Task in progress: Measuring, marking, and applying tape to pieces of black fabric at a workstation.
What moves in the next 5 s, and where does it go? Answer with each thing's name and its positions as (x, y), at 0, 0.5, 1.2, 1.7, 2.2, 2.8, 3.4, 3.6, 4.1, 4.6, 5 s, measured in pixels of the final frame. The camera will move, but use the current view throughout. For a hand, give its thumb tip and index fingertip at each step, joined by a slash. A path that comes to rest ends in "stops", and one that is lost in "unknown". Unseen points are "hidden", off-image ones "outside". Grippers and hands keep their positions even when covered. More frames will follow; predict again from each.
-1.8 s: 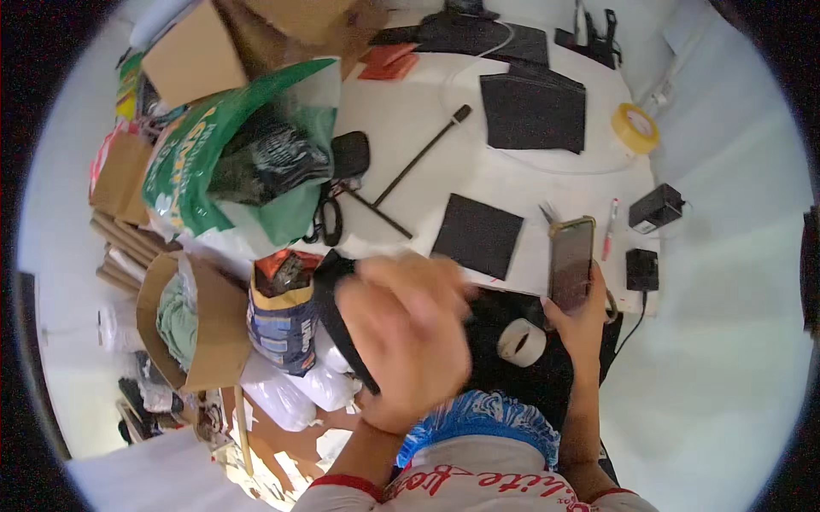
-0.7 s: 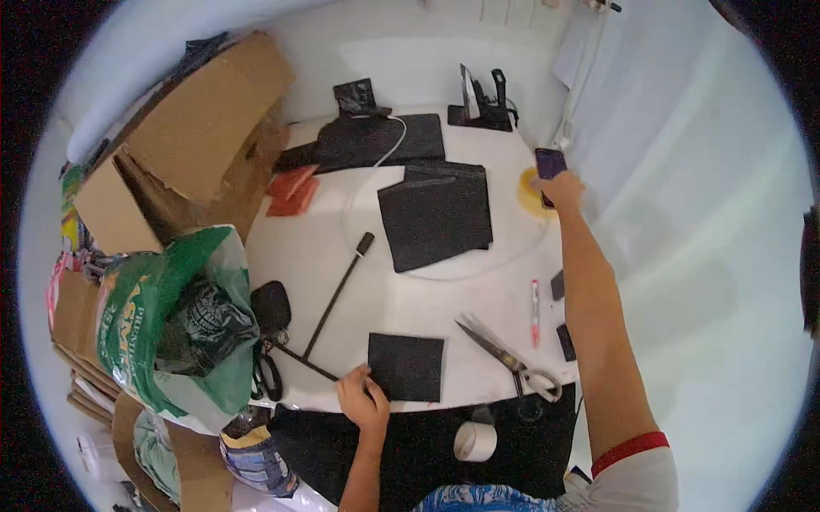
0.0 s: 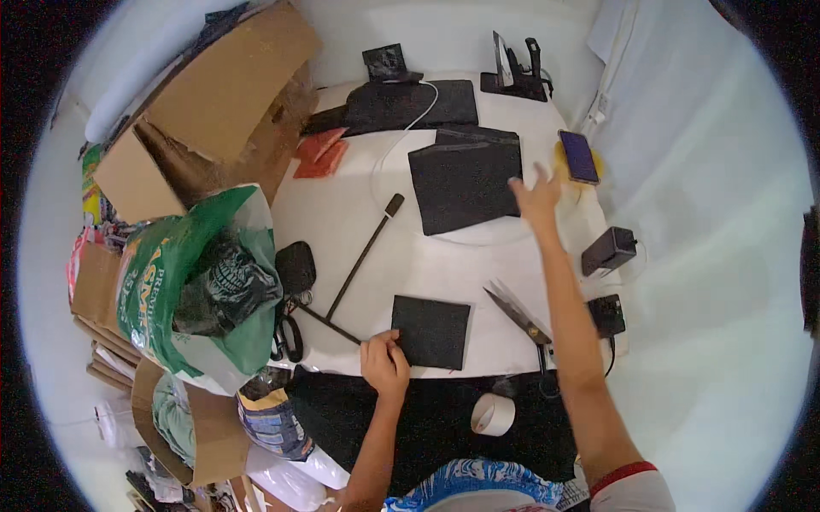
small taped black packet: (429, 332) (429, 332) (427, 382) (452, 374) (468, 398) (458, 387) (349, 402) (335, 406) (404, 365) (412, 368) (430, 370)
red and white marker: (558, 284) (558, 284) (558, 284) (558, 284) (558, 284) (558, 284) (558, 284) (558, 284) (558, 284) (554, 277) (561, 392)
left hand: (389, 342)/(393, 335) (392, 366)/(385, 348) (402, 378)/(385, 348) (432, 385)/(437, 370) (430, 381)/(450, 380) (435, 398)/(438, 375) (285, 457)/(335, 385) (368, 454)/(328, 393) (438, 389)/(420, 362) (427, 378)/(419, 354) (451, 381)/(435, 358)
right hand: (511, 179)/(538, 163) (467, 355)/(470, 338) (458, 416)/(453, 388) (493, 394)/(483, 382) (507, 384)/(491, 387) (559, 419)/(523, 371) (557, 426)/(510, 388) (547, 435)/(507, 392) (565, 370)/(563, 358) (551, 313)/(563, 310) (527, 383)/(528, 388)

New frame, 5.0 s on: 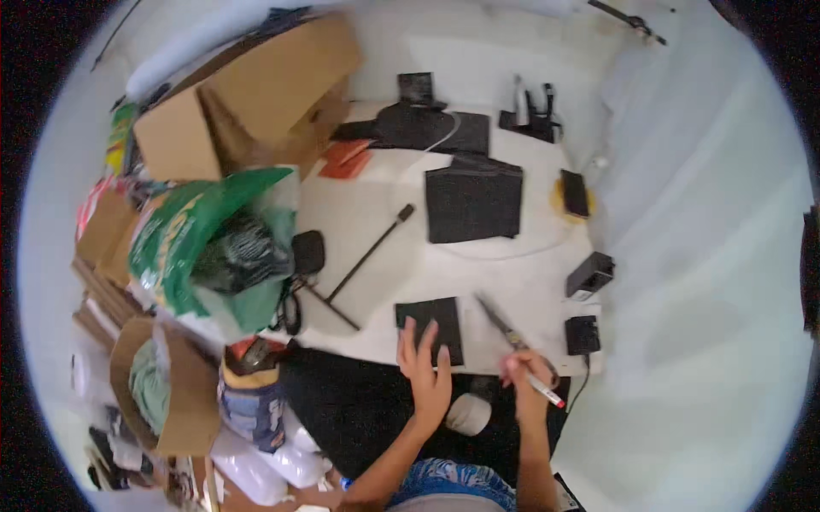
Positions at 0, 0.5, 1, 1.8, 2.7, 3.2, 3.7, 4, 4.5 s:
small taped black packet: (429, 332) (415, 333) (410, 335) (414, 313) (421, 322) stops
red and white marker: (541, 387) (603, 460) (515, 324) (502, 313) (473, 309) (471, 311) (465, 316) (471, 311) (472, 313)
red marker cap: hidden (535, 479) (395, 331) hidden (409, 325) stops
left hand: (444, 351)/(434, 326) (524, 482)/(509, 506) (406, 338)/(393, 333) (412, 376)/(410, 363) (417, 326)/(406, 328) stops
right hand: (511, 361)/(512, 366) (566, 467)/(562, 456) (472, 319)/(476, 317) (474, 291)/(472, 284) (436, 294)/(443, 301) (435, 300)/(443, 305) (436, 302)/(446, 308) (440, 300)/(450, 305) (443, 299)/(451, 307)

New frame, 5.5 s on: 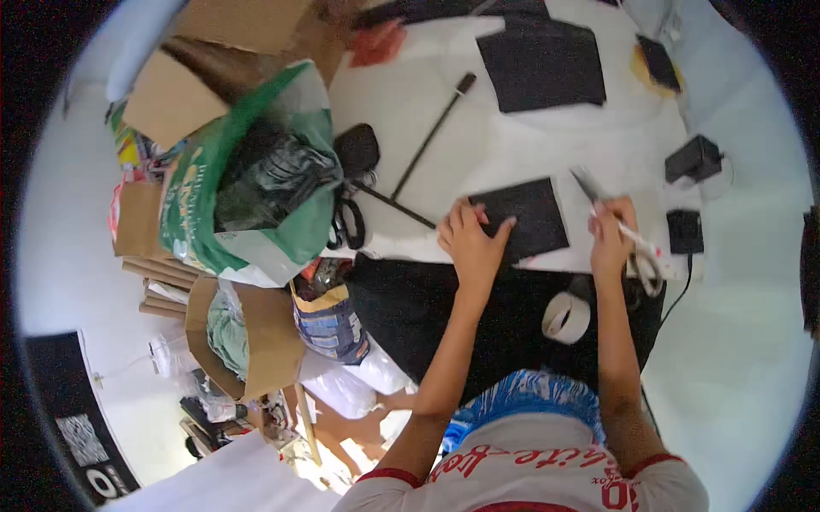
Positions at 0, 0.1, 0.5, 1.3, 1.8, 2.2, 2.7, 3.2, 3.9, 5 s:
small taped black packet: (520, 220) (516, 228) (448, 331) hidden hidden hidden hidden hidden hidden hidden
red and white marker: (630, 234) (632, 252) (681, 286) (679, 308) (637, 284) (646, 331) (657, 252) (630, 172) (638, 184) (638, 184)
red marker cap: (480, 212) (465, 215) (471, 238) (493, 343) (563, 333) hidden hidden hidden hidden hidden
black plastic mailer bag: (542, 69) (542, 69) (542, 69) (542, 69) (542, 69) (542, 69) (542, 69) (548, 71) (536, 156) (437, 217)
left hand: (507, 222)/(478, 212) (493, 224)/(466, 217) (444, 290)/(417, 272) (513, 331)/(519, 319) (569, 347)/(568, 326) (603, 387)/(600, 411) (630, 276)/(629, 300) (573, 106)/(575, 92) (552, 212)/(552, 203) (380, 296)/(378, 288)
right hand: (598, 206)/(603, 215) (608, 221)/(613, 228) (665, 294)/(668, 294) (667, 324)/(672, 331) (694, 283)/(632, 319) (679, 388)/(608, 397) (666, 259)/(649, 266) (618, 211)/(642, 184) (637, 215)/(607, 211) (554, 111)/(555, 113)

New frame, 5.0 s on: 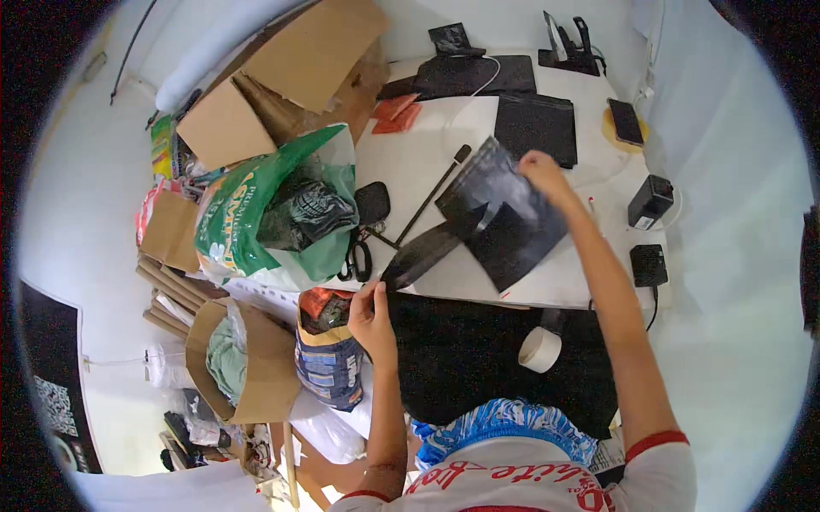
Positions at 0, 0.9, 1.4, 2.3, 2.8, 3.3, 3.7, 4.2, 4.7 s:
black plastic mailer bag: (429, 250) (474, 254) (486, 309) (480, 392) (451, 464) (391, 446) (420, 406) (414, 409) (406, 416)
black plastic mailer bag: (507, 212) (535, 146) stops
adhesive liner strip: hidden hidden (448, 330) (410, 341) (256, 452) hidden hidden hidden hidden
left hand: (380, 287)/(380, 283) (468, 310)/(471, 305) (457, 355)/(462, 346) (368, 344)/(377, 328) (251, 426)/(243, 423) (289, 401)/(282, 390) (339, 399)/(371, 385) (360, 378)/(366, 374) (368, 391)/(366, 387)
right hand: (517, 168)/(520, 170) (519, 235)/(523, 258) (513, 283)/(511, 283) (499, 364)/(497, 357) (488, 423)/(486, 413) (403, 372)/(400, 362) (443, 342)/(443, 335) stops

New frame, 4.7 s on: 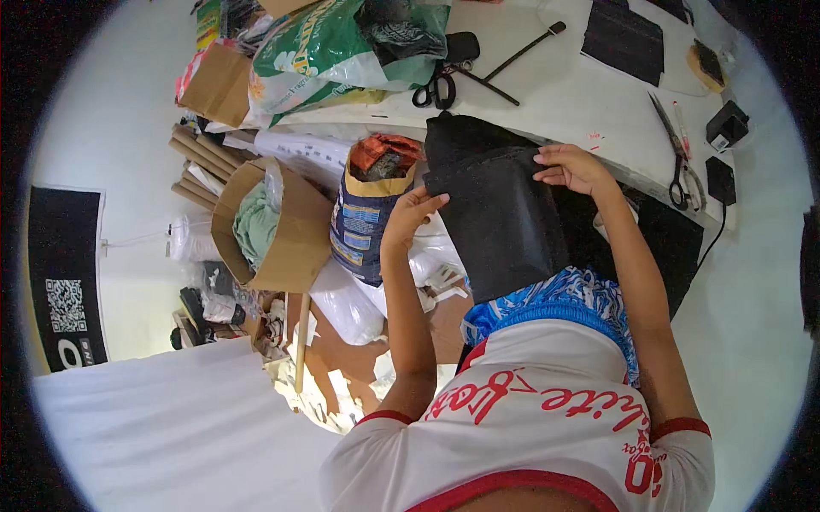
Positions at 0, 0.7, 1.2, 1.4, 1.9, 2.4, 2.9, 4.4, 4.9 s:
black plastic mailer bag: (497, 223) (499, 221) (501, 221) (501, 222) (515, 185) (587, 114) (582, 103) (578, 109) (576, 107)
left hand: (445, 200)/(442, 197) (428, 191)/(430, 190) (421, 191)/(427, 185) (419, 193)/(424, 189) (458, 146)/(455, 148) (542, 60)/(542, 64) (538, 50)/(534, 56) (534, 71)/(538, 69) (534, 74)/(537, 73)
right hand: (539, 155)/(538, 152) (541, 156)/(538, 151) (544, 149)/(537, 149) (545, 149)/(538, 150) (571, 127)/(570, 127) (633, 80)/(630, 81) (624, 75)/(621, 74) (627, 94)/(621, 88) (627, 96)/(622, 91)

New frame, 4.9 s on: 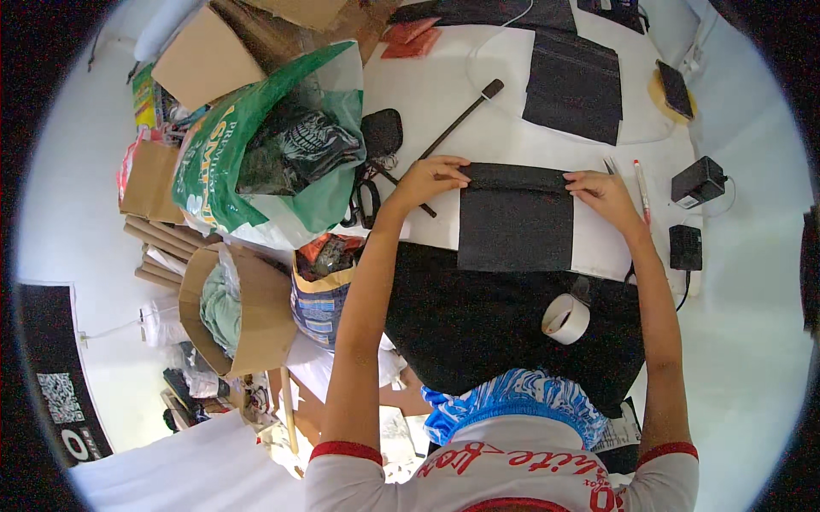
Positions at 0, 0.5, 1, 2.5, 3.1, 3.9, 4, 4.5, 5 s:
black plastic mailer bag: (515, 218) (515, 217) (515, 219) (515, 208) (510, 205) (523, 200) stops
red plastic packets: (410, 38) (410, 38) (410, 38) (410, 38) (410, 38) (449, 37) (392, 39) (427, 79) (416, 92)
left hand: (463, 185)/(467, 180) (457, 191)/(462, 185) (457, 166)/(486, 155) (495, 157)/(481, 138) (493, 146)/(489, 135) (465, 54)/(466, 29) (406, 45)/(406, 24) (456, 105)/(438, 87) (387, 72)/(383, 45)
right hand: (578, 193)/(572, 186) (584, 194)/(573, 187) (554, 174)/(542, 165) (548, 173)/(555, 156) (558, 179)/(561, 161) (570, 179)/(579, 149) (548, 175)/(554, 142) (567, 172)/(574, 145) (584, 195)/(595, 164)

